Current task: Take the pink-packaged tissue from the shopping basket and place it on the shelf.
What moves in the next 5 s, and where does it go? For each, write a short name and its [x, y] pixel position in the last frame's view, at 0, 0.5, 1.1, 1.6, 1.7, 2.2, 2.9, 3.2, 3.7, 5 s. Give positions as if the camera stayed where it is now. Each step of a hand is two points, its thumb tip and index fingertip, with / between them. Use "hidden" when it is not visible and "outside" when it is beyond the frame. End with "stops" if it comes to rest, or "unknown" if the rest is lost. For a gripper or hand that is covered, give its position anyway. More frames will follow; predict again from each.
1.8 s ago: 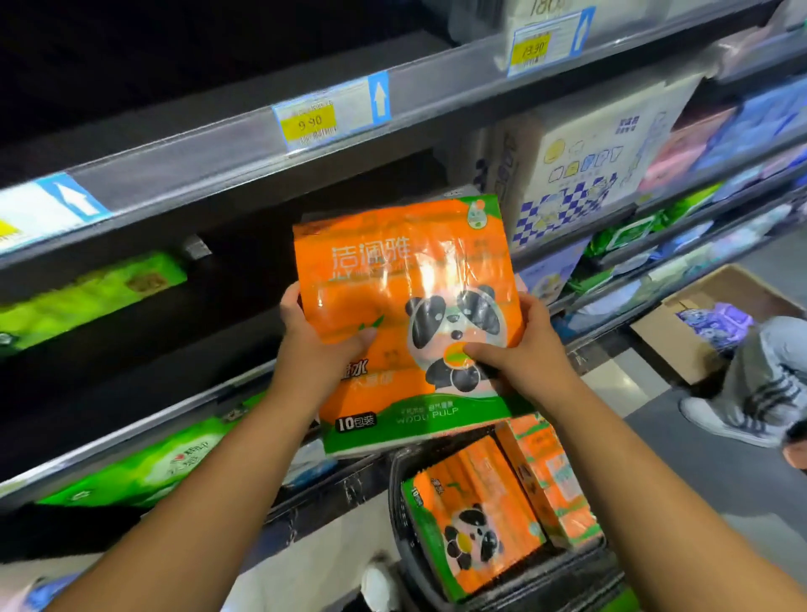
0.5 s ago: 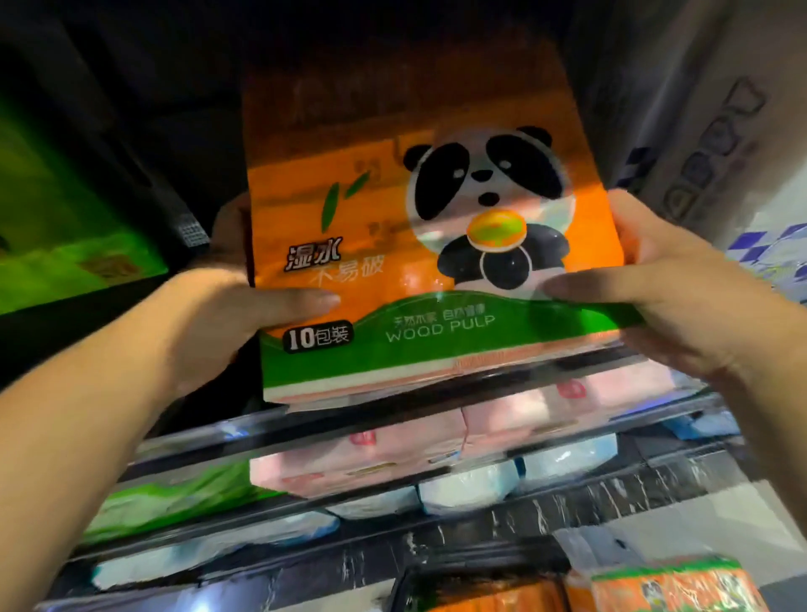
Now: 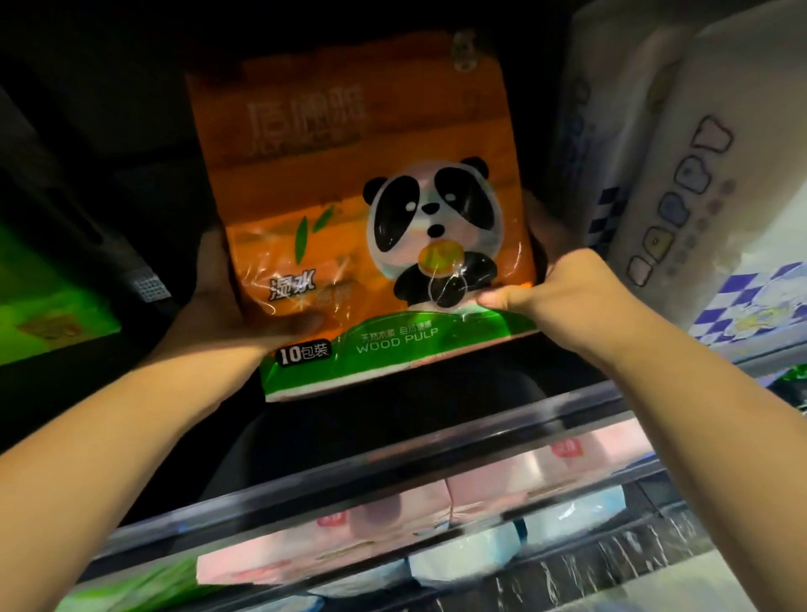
orange panda tissue pack: [372, 215] [369, 172] [379, 147] [390, 130] [392, 125] [408, 127] [416, 191] stops
right hand: [483, 295]/[507, 267] [474, 261]/[499, 187] [472, 257]/[484, 178] [448, 268]/[456, 189] [446, 269]/[454, 192] [450, 259]/[455, 187] [551, 371]/[573, 281] outside/[740, 515] outside outside

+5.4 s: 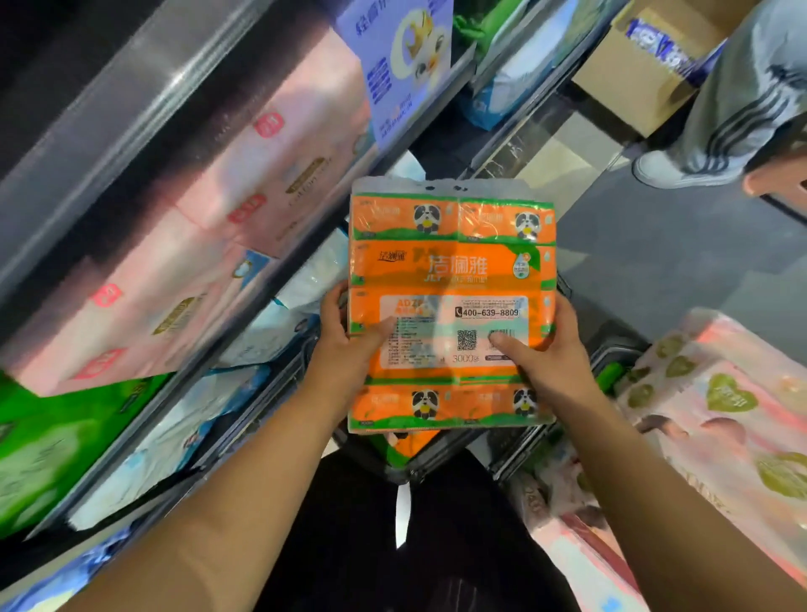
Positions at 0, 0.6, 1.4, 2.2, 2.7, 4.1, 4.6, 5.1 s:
orange panda tissue pack: [451, 309] hidden hidden outside outside outside outside outside
left hand: [391, 318]/[353, 277] [136, 334]/outside outside outside outside unknown
right hand: [495, 335]/[533, 293] [395, 307]/[460, 180] outside outside outside outside outside outside

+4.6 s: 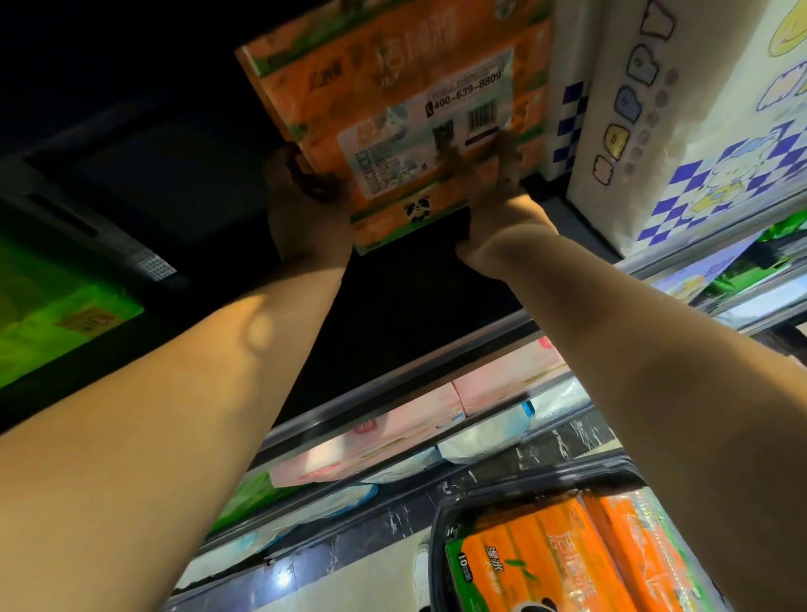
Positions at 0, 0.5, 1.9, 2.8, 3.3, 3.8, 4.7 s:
orange panda tissue pack: [410, 120] [422, 118] hidden hidden hidden [409, 222] [409, 222]
orange panda tissue pack: [536, 562] [536, 562] [536, 562] [549, 595] [566, 608] [581, 580] [500, 371]
right hand: [462, 233]/[470, 188] [472, 245]/[471, 173] outside outside outside outside [668, 528]/outside

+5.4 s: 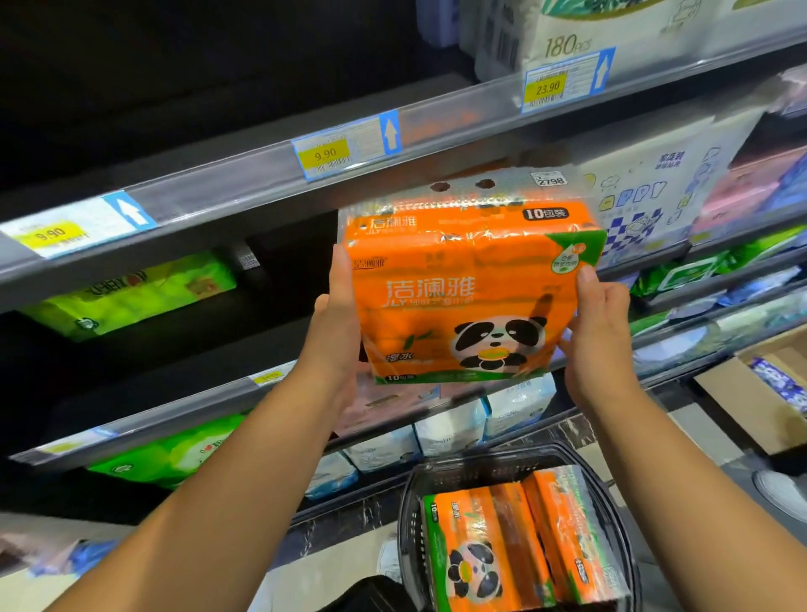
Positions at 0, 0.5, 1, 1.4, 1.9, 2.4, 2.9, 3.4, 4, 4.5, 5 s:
orange panda tissue pack: [464, 284] [479, 275] [514, 246] [496, 228] [468, 226] [455, 225] [449, 213] [450, 207] [473, 207] stops
left hand: [338, 236]/[372, 274] [360, 256]/[358, 268] [390, 301]/[383, 293] [393, 284]/[381, 269] [399, 250]/[385, 236] [405, 272]/[370, 258] [417, 257]/[368, 225] [416, 257]/[375, 218] [451, 377]/[440, 325] [497, 494]/[509, 443] [523, 513]/[549, 480]
right hand: [589, 265]/[576, 286] [575, 247]/[567, 244] [612, 250]/[607, 234] [583, 233]/[580, 215] [506, 226]/[541, 205] [457, 298]/[480, 259] [453, 285]/[469, 235] [462, 283]/[479, 233] [509, 393]/[530, 350] [532, 528]/[564, 494] [544, 549]/[582, 536]

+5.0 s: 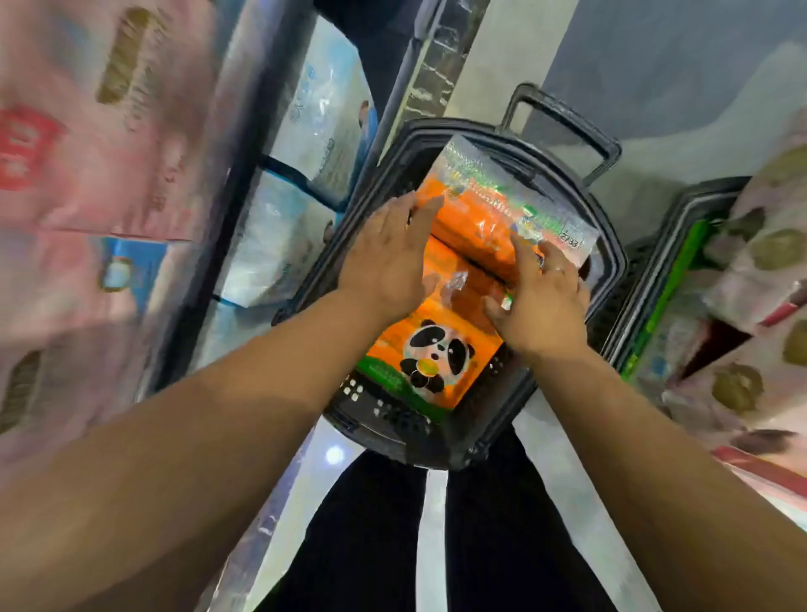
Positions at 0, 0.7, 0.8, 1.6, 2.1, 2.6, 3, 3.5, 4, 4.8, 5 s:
orange panda tissue pack: [498, 215] [496, 223] [494, 226] [502, 285] [376, 566] hidden hidden hidden hidden hidden hidden
left hand: [435, 275]/[434, 194] [446, 223]/[472, 164] [444, 227]/[470, 166] [399, 266]/[414, 99] unknown
right hand: [490, 290]/[522, 226] [510, 271]/[545, 204] [510, 276]/[543, 208] [613, 359]/[649, 168] unknown

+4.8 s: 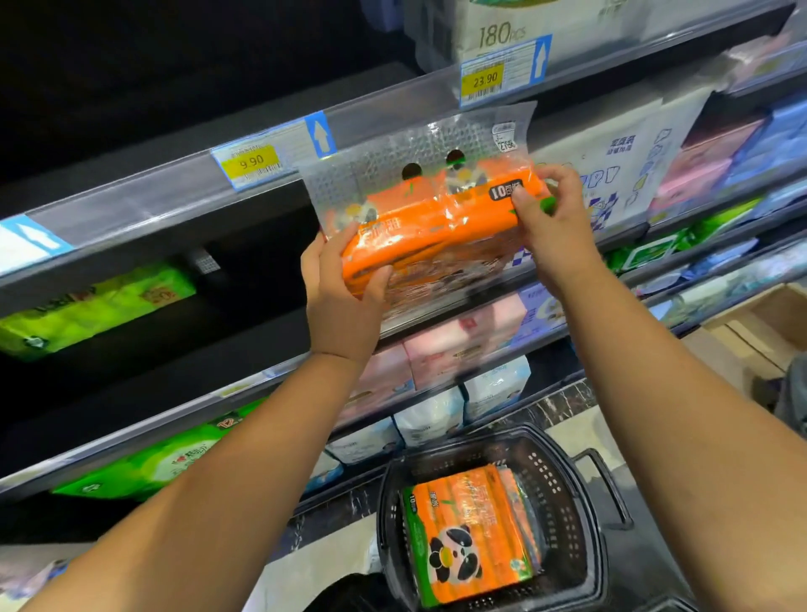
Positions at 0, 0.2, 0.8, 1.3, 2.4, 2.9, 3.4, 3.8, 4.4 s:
orange panda tissue pack: [431, 221] [430, 226] [423, 235] [425, 234] [407, 234] hidden hidden hidden hidden
left hand: [386, 263]/[364, 218] [380, 252]/[351, 206] [368, 221]/[334, 225] [366, 246]/[318, 224] [436, 454]/[460, 409] [455, 503]/[479, 471] [451, 510]/[459, 472] [450, 506]/[453, 477] [440, 498]/[439, 457]
right hand: [516, 188]/[529, 172] [510, 193]/[536, 166] [453, 222]/[498, 162] [456, 251]/[492, 186] [463, 499]/[505, 462] [464, 545]/[506, 532] [460, 552]/[511, 564] [463, 553]/[506, 590] [466, 552]/[527, 574]

